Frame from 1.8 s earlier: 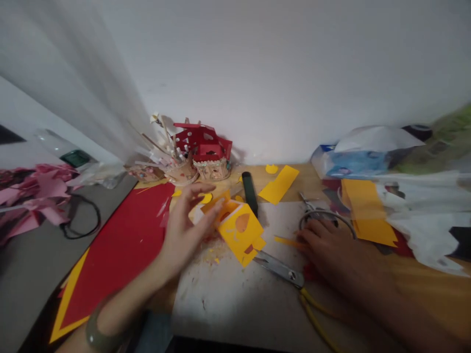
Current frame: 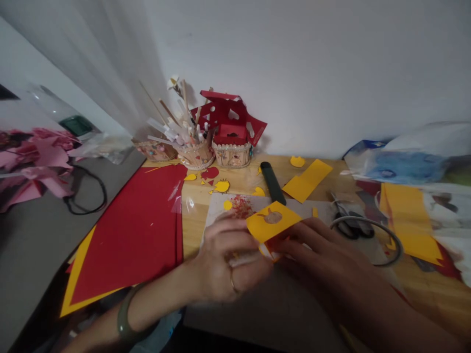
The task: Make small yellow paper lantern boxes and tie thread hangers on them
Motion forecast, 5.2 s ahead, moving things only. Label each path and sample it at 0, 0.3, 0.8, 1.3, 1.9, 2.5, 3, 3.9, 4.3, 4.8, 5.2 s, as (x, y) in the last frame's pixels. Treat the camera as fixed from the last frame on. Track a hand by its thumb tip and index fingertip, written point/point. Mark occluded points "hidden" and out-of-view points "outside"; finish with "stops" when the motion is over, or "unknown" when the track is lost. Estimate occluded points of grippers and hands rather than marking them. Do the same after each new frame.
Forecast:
yellow paper lantern box: (272, 229) (274, 225) (277, 231) (273, 232) (270, 228) (269, 221) (271, 219) (271, 216) stops
left hand: (266, 262)/(272, 259) (264, 256)/(282, 254) (266, 248)/(275, 250) (275, 267)/(271, 248) (271, 260)/(268, 252) (269, 247)/(267, 249) (270, 247)/(267, 250) (268, 243)/(268, 248) (269, 244)/(268, 247) (272, 245)/(267, 245) (275, 247)/(269, 246)

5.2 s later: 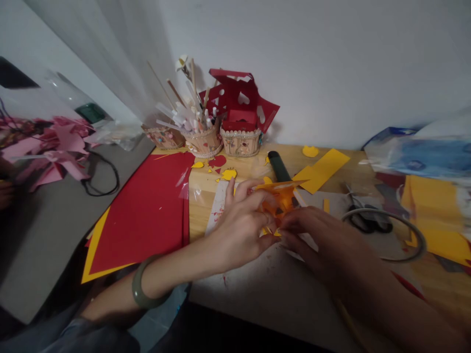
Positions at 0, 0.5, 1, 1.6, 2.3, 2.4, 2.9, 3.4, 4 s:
left hand: (282, 234)/(276, 232) (282, 235)/(274, 233) (281, 232)/(275, 230) (284, 233)/(275, 229) (280, 223)/(276, 228) (281, 225)/(276, 229) (289, 230)/(275, 231) (272, 234)/(278, 217) (269, 231)/(273, 218)
right hand: (287, 227)/(284, 233) (283, 228)/(282, 232) (284, 228)/(282, 233) (287, 227)/(280, 229) (297, 237)/(282, 227) (296, 235)/(282, 228) (303, 216)/(298, 217) (397, 188)/(365, 175) (282, 220)/(275, 219)

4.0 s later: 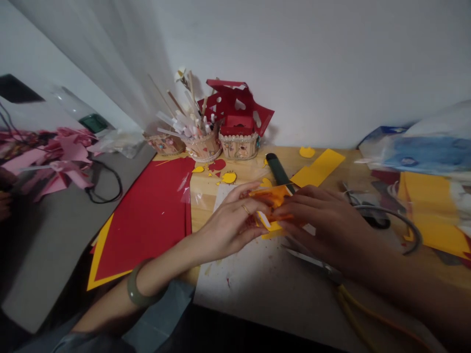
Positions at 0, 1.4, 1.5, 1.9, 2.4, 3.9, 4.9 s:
yellow paper lantern box: (274, 209) (280, 203) (282, 203) (274, 203) (272, 205) (278, 210) (276, 207)
left hand: (269, 231)/(272, 218) (254, 232)/(269, 230) (254, 228)/(269, 223) (261, 226)/(275, 207) (263, 229)/(268, 228) (262, 227)/(281, 233) (265, 231)/(269, 235)
right hand: (281, 219)/(274, 219) (350, 204)/(338, 205) (346, 213)/(339, 214) (273, 222)/(264, 217) (274, 226)/(264, 226) (285, 223)/(282, 199) (285, 221)/(282, 199)

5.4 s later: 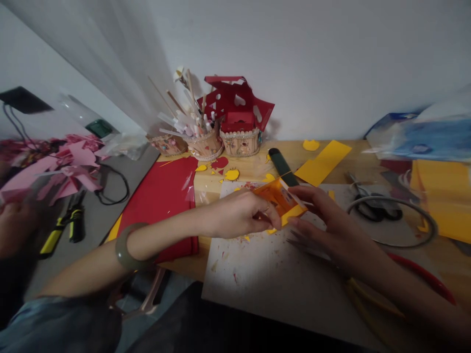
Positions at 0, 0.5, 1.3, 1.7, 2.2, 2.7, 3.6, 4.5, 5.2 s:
yellow paper lantern box: (280, 202) (282, 203) (281, 201) (282, 202) (282, 202) (282, 203) (283, 206) (270, 206) (275, 196)
left hand: (267, 224)/(277, 230) (268, 220)/(280, 230) (271, 223)/(280, 230) (272, 225)/(281, 229) (271, 224)/(281, 229) (267, 224)/(275, 227) (265, 225)/(274, 227) (277, 245)/(268, 175) (274, 225)/(287, 187)
right hand: (290, 216)/(287, 194) (291, 216)/(287, 193) (290, 216)/(286, 193) (289, 217)/(286, 194) (291, 217)/(286, 193) (290, 217)/(286, 194) (288, 222)/(286, 201) (280, 218)/(275, 209) (290, 215)/(275, 221)

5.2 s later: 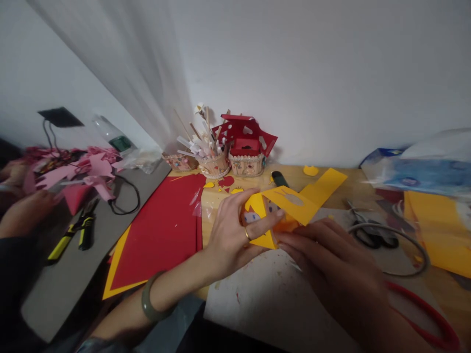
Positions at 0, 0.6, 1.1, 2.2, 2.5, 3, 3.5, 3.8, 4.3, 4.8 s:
yellow paper lantern box: (278, 219) (276, 220) (275, 219) (271, 220) (270, 221) (269, 222) (269, 222) (275, 223) (285, 240) (293, 241)
left hand: (277, 244)/(288, 212) (279, 256)/(285, 209) (279, 261)/(286, 208) (273, 260)/(279, 207) (273, 261)/(282, 208) (273, 258)/(282, 209) (277, 260)/(282, 205) (277, 255)/(270, 205) (274, 266)/(272, 220) (307, 272)/(307, 255)

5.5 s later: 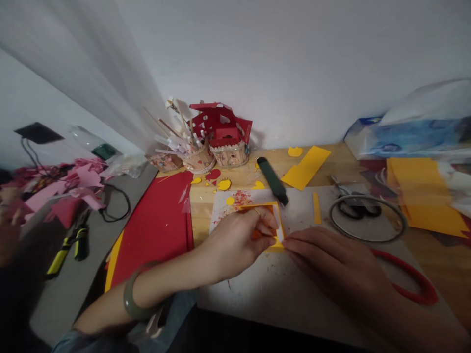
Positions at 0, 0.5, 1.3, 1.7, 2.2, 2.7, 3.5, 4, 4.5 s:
yellow paper lantern box: (263, 227) (263, 226) (261, 224) (262, 222) (262, 220) (259, 220) (259, 218) (258, 217) (262, 203)
white tape backing strip: (278, 225) (277, 231) (278, 235) (279, 234) (278, 233) (276, 231) (275, 230) (287, 195) hidden
left hand: (271, 239)/(275, 234) (267, 229)/(279, 232) (270, 244)/(275, 236) (272, 245)/(273, 234) (271, 242)/(272, 231) (274, 242)/(272, 232) (272, 239)/(268, 228) (270, 229)/(282, 226) (271, 212)/(281, 209)
right hand: (299, 249)/(283, 251) (313, 259)/(283, 255) (299, 246)/(290, 246) (298, 243)/(284, 250) (290, 236)/(282, 246) (290, 239)/(281, 249) (288, 235)/(282, 245) (307, 186)/(298, 191) (324, 215)/(326, 217)

